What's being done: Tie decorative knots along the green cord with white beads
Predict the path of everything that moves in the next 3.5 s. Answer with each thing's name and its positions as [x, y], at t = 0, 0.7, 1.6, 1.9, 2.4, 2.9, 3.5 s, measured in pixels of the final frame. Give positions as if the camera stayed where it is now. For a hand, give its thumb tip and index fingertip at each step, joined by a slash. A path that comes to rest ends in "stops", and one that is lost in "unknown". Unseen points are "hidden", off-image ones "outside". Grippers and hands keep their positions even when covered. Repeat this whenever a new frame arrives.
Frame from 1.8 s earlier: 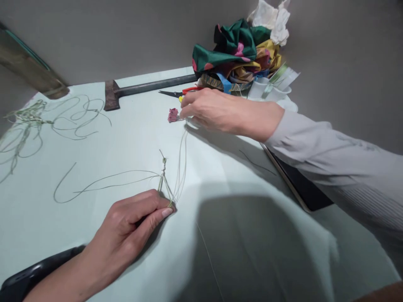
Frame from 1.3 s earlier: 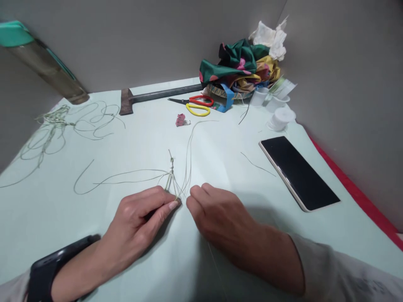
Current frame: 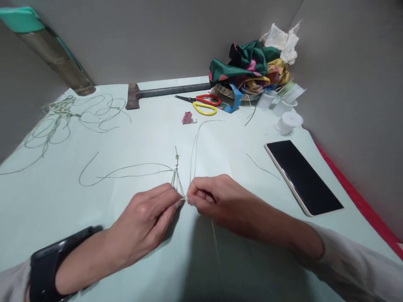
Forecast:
green knotted cord with white beads: [177, 180] [175, 175] [177, 173] [178, 175] [176, 176] [176, 174] [179, 171]
left hand: [173, 200]/[174, 218] [176, 191]/[173, 213] [172, 187]/[175, 188] [175, 191]/[180, 203] [179, 188]/[174, 205] [176, 193]/[176, 206] [172, 201]/[186, 196]
right hand: [198, 198]/[207, 207] [188, 195]/[181, 198] [190, 192]/[177, 201] [188, 189]/[183, 195] [191, 187]/[186, 196] [191, 196]/[181, 203] [190, 181]/[190, 194]

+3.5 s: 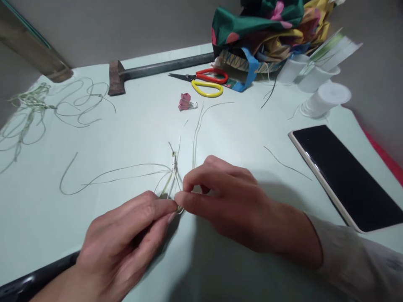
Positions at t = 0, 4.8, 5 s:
right hand: [189, 194]/[190, 209] [186, 209]/[178, 225] [187, 213]/[183, 229]

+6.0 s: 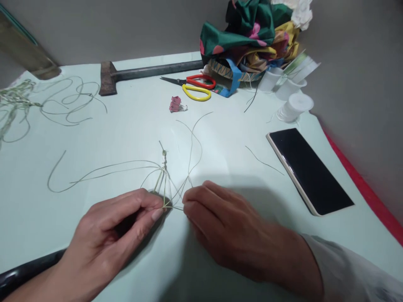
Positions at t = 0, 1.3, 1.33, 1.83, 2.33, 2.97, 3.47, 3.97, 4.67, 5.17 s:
pink binder clip: [176, 104] [176, 104] [176, 104] [176, 104] [176, 104] [176, 104] [166, 101] stops
left hand: [153, 211]/[162, 216] [158, 210]/[170, 217] [158, 210]/[169, 217] [160, 207]/[167, 218] [158, 207]/[166, 219] [160, 208]/[167, 221] [159, 208]/[166, 220] [150, 207]/[160, 220] [161, 210]/[166, 222] [159, 206]/[156, 227]
right hand: [200, 214]/[191, 227] [177, 294]/[182, 301] [177, 294]/[182, 301] [185, 217]/[170, 211] [180, 220]/[182, 211] [210, 139]/[214, 148] [183, 104]/[168, 111] [139, 266]/[155, 231] [164, 176]/[168, 191] [178, 206]/[161, 209]

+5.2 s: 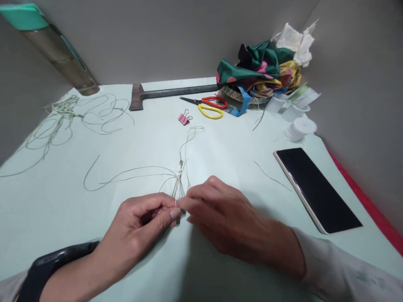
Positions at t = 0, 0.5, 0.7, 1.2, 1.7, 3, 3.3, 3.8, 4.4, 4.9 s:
left hand: [179, 209]/[175, 228] [178, 205]/[172, 225] [178, 204]/[173, 221] [179, 203]/[181, 216] [178, 207]/[178, 218] [176, 205]/[176, 213] [176, 205]/[177, 217] [178, 205]/[180, 216] [179, 203]/[176, 219] [176, 201]/[174, 218]
right hand: [195, 210]/[180, 212] [197, 198]/[182, 213] [197, 198]/[179, 209] [185, 200]/[185, 208] [182, 223]/[185, 217] [243, 188]/[246, 199] [190, 198]/[195, 207] [225, 158]/[225, 167] [229, 105]/[216, 112] [248, 73]/[228, 79]

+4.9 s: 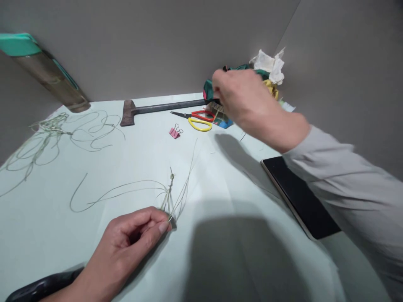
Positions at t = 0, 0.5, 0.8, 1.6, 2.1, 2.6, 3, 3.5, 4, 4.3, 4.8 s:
left hand: [167, 219]/[167, 236] [166, 221]/[166, 236] [166, 221]/[164, 238] [169, 224]/[169, 238] [167, 221]/[168, 236] [166, 225]/[168, 238] [168, 221]/[168, 238] [169, 218]/[175, 232] [167, 216]/[176, 227] [166, 218]/[175, 224] [164, 220]/[164, 240]
right hand: [229, 94]/[213, 98] [231, 185]/[227, 190] [198, 200]/[190, 213] [186, 131]/[181, 142] [194, 213]/[187, 223] [205, 223]/[196, 242] [176, 222]/[179, 225] [184, 206]/[179, 207] [174, 198]/[176, 199] [173, 202]/[177, 202] [181, 175]/[183, 173]

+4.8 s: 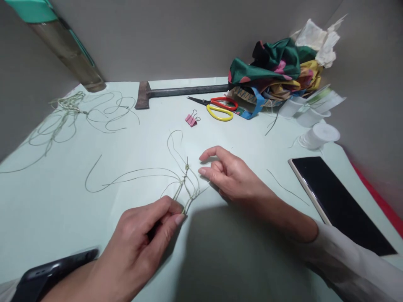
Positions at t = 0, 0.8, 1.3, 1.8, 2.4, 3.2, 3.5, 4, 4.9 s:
green knotted cord with white beads: [184, 185] [185, 186] [184, 186] [187, 187] [188, 183] stops
left hand: [179, 212]/[178, 233] [177, 219]/[169, 247] [177, 219]/[177, 234] [168, 257]/[193, 230] [169, 168]/[173, 168] [172, 167]/[170, 177] [173, 172]/[181, 177] [176, 170]/[176, 177] [184, 177]/[188, 187]
right hand: [199, 166]/[200, 164] [198, 134]/[193, 128] [198, 135]/[197, 130] [238, 232]/[236, 255] [193, 170]/[193, 174] [198, 171]/[197, 174] [203, 170]/[194, 165] [206, 174]/[192, 178] [201, 179]/[196, 189]

